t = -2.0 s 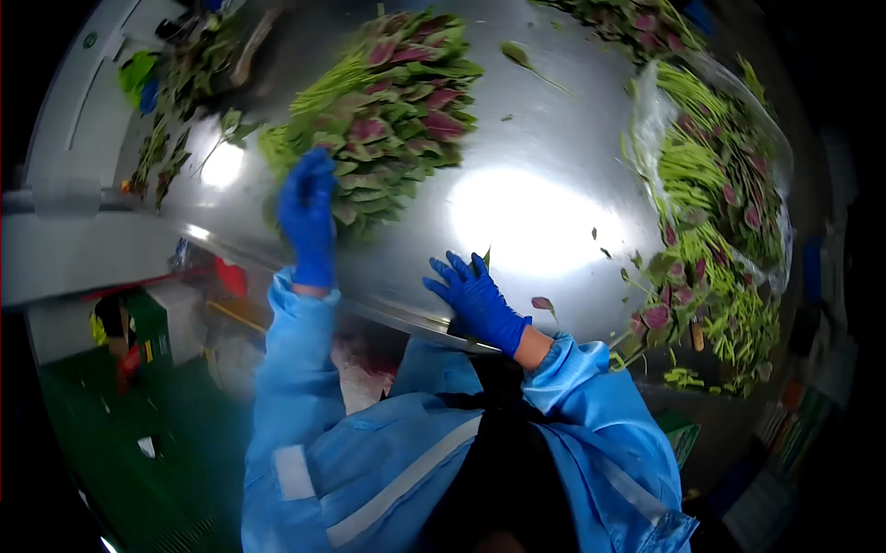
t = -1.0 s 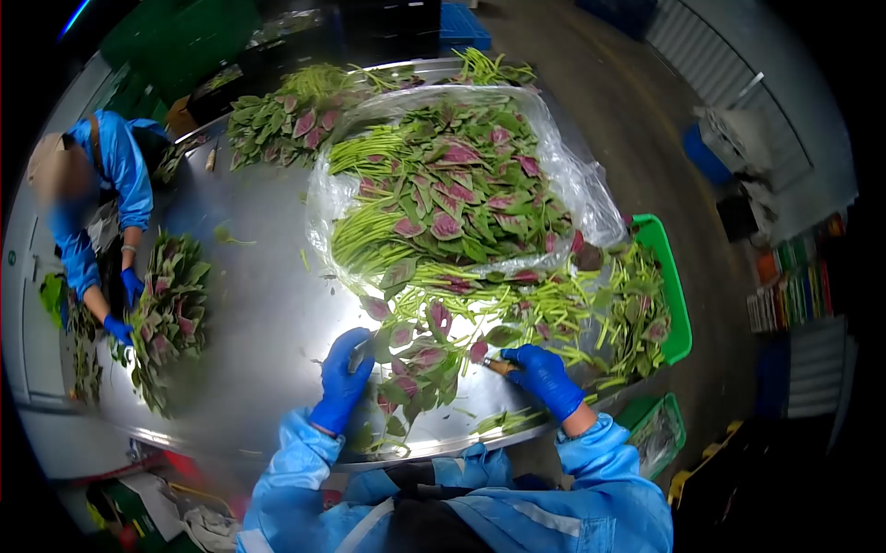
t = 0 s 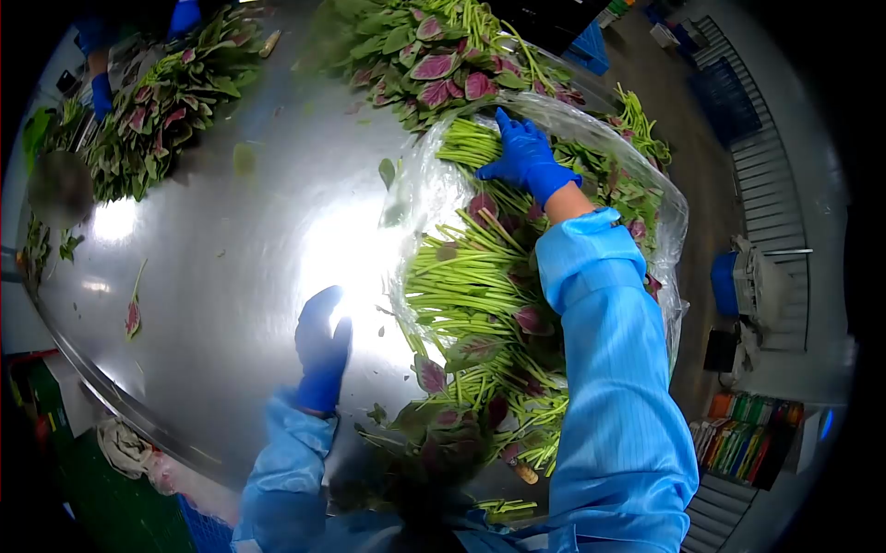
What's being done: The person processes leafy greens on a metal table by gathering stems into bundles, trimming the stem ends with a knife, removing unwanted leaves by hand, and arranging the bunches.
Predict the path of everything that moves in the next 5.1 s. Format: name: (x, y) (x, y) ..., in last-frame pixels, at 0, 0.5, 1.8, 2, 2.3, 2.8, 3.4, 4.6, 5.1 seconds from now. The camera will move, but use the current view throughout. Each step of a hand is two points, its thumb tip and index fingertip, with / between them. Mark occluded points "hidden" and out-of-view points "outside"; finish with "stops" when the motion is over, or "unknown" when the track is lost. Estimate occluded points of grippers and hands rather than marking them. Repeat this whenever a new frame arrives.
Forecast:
knife with wooden handle: (521, 469) (521, 469) (521, 469) (521, 469) (521, 469) (521, 469) (508, 463) (368, 467) (388, 434)
bunch of red-green leafy amaranth: (533, 169) (533, 174) (665, 220) (720, 308) (390, 488) (261, 436) (257, 472) (277, 471) (293, 475)
left hand: (344, 316)/(336, 297) (345, 315)/(341, 294) (345, 322)/(344, 302) (350, 317)/(343, 291) (198, 543)/(271, 432) (217, 447)/(237, 367) (263, 493)/(293, 454) (295, 495)/(331, 461) (311, 506)/(346, 468)
right hand: (485, 171)/(499, 115) (491, 163)/(505, 132) (731, 158)/(752, 129) unknown

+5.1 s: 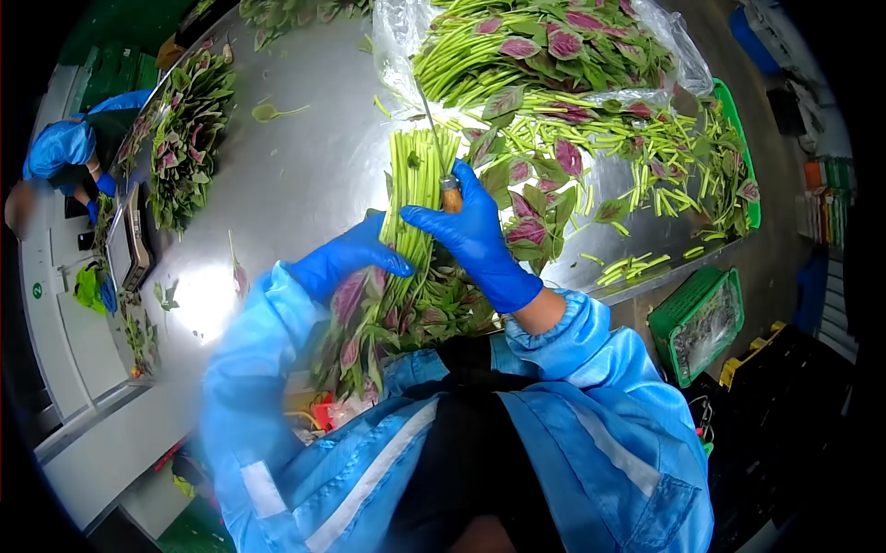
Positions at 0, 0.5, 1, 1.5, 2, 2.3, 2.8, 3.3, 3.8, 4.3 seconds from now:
knife with wooden handle: (443, 163) (484, 240) (472, 229) (566, 232) (523, 230) stops
bunch of red-green leafy amaranth: (395, 270) (410, 272) (433, 274) (412, 280) (360, 325) (345, 316) (372, 285) (366, 277) (397, 276) (408, 246)
left hand: (407, 266)/(427, 219) (428, 260)/(444, 220) (456, 265)/(471, 230) (442, 257)/(449, 222) (324, 296)/(352, 235) (292, 250)/(333, 224) (319, 282)/(326, 277) (367, 310)/(362, 276) (394, 293)/(397, 280) (394, 267)/(404, 249)
right hand: (410, 210)/(437, 162) (489, 256)/(494, 242) (488, 253)/(489, 235) (571, 256)/(577, 256) (425, 333)/(386, 237) (394, 312)/(391, 288) (405, 266)/(414, 266) (391, 305)/(394, 251) (420, 278)/(414, 267) (419, 254)/(421, 232)

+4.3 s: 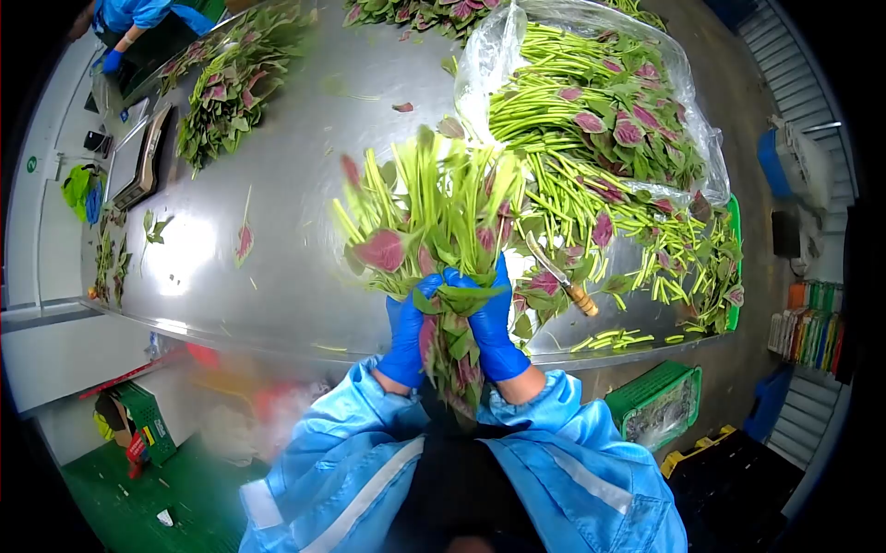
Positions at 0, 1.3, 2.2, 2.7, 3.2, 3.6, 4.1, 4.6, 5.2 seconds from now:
bunch of red-green leafy amaranth: (443, 263) (440, 362) (440, 372) (441, 375) (450, 376) (455, 376) (450, 375) (449, 370) (444, 368)
left hand: (422, 278)/(434, 265) (414, 405)/(424, 336) (424, 410)/(424, 350) (425, 418)/(428, 351) (422, 417)/(431, 350) (433, 420)/(442, 359) (427, 414)/(437, 352) (430, 412)/(440, 354) (422, 406)/(428, 348)
right hand: (454, 272)/(459, 253) (524, 312)/(521, 278) (537, 292)/(530, 296) (486, 354)/(474, 338) (548, 291)/(564, 258) (516, 317)/(513, 303) (514, 321)/(517, 287) (511, 319)/(526, 293) (485, 316)/(482, 311)

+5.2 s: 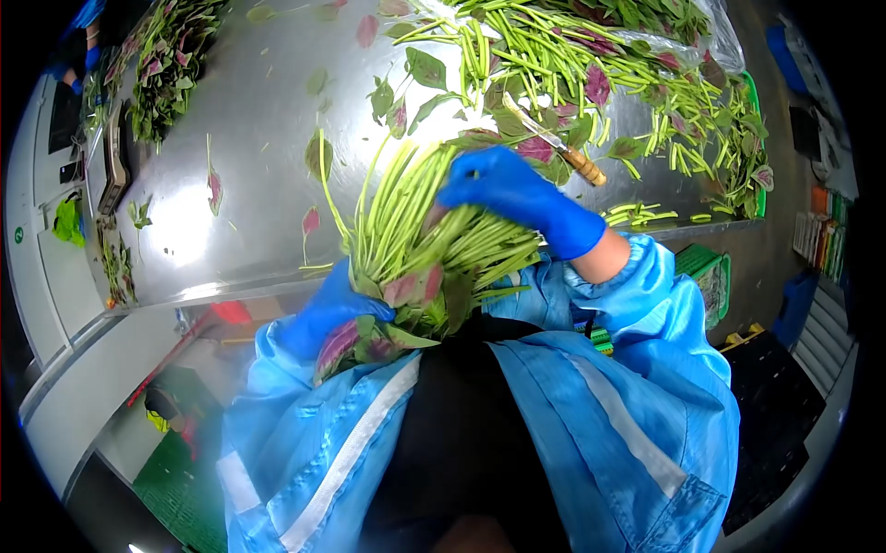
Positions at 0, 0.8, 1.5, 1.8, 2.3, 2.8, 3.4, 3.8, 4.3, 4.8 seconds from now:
bunch of red-green leafy amaranth: (415, 265) (410, 275) (397, 274) (395, 275) (388, 270) (387, 269) (391, 270) (394, 263) stops
left hand: (392, 315)/(395, 244) (391, 327)/(396, 284) (373, 328)/(369, 261) (371, 323)/(357, 264) (368, 319)/(350, 272) (364, 313)/(359, 269) (365, 313)/(363, 270) (365, 310)/(365, 268) (360, 313)/(361, 264) (358, 309)/(356, 258)
right hand: (449, 193)/(447, 189) (583, 119)/(587, 90) (500, 238)/(488, 207) (528, 230)/(512, 209) (499, 265)/(487, 259) (462, 286)/(470, 285) (491, 283)/(508, 285) (504, 275)/(498, 265) (509, 207)/(498, 187) (476, 250)/(471, 222)

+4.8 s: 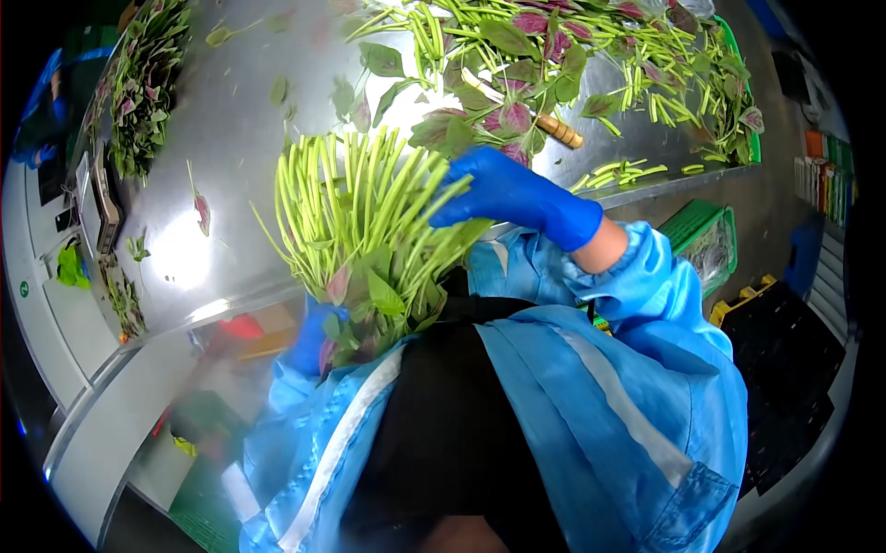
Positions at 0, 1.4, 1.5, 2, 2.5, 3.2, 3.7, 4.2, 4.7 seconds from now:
bunch of red-green leafy amaranth: (371, 252) (383, 262) (386, 261) (393, 258) (385, 258) (386, 254) (388, 274) (399, 288) (401, 304)
left hand: (346, 306)/(338, 256) (357, 307)/(349, 253) (359, 306)/(350, 252) (363, 305)/(356, 250) (362, 302)/(356, 247) (367, 297)/(364, 238) (381, 321)/(405, 262) (387, 337)/(407, 287) (401, 353)/(425, 304)
right hand: (443, 229)/(437, 202) (461, 165)/(446, 143) (466, 186)/(447, 171) (488, 148)/(477, 136) (439, 225)/(422, 221) (487, 176)/(469, 172) (461, 135)/(431, 125) (453, 202)/(429, 205) (433, 233)/(368, 153)

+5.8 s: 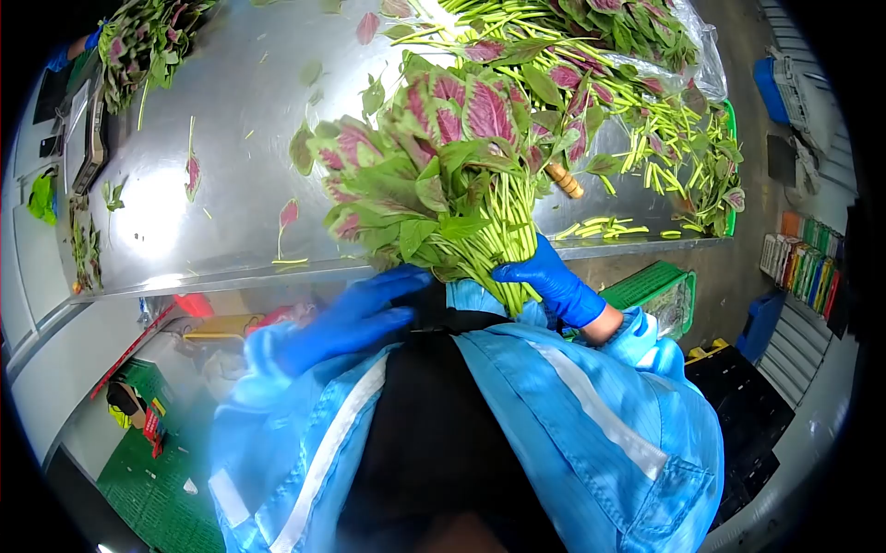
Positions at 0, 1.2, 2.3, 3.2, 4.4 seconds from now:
bunch of red-green leafy amaranth: (450, 187) (418, 152) (415, 172) (371, 155) (319, 140)
left hand: (410, 320)/(427, 284) (408, 213)/(422, 200) (397, 269)/(410, 242) (389, 240)/(397, 230) (351, 194)/(365, 185)
right hand: (494, 271)/(488, 233) (443, 213)/(436, 202) (449, 268)/(435, 242) (435, 220)/(420, 215) (384, 222)/(388, 207)

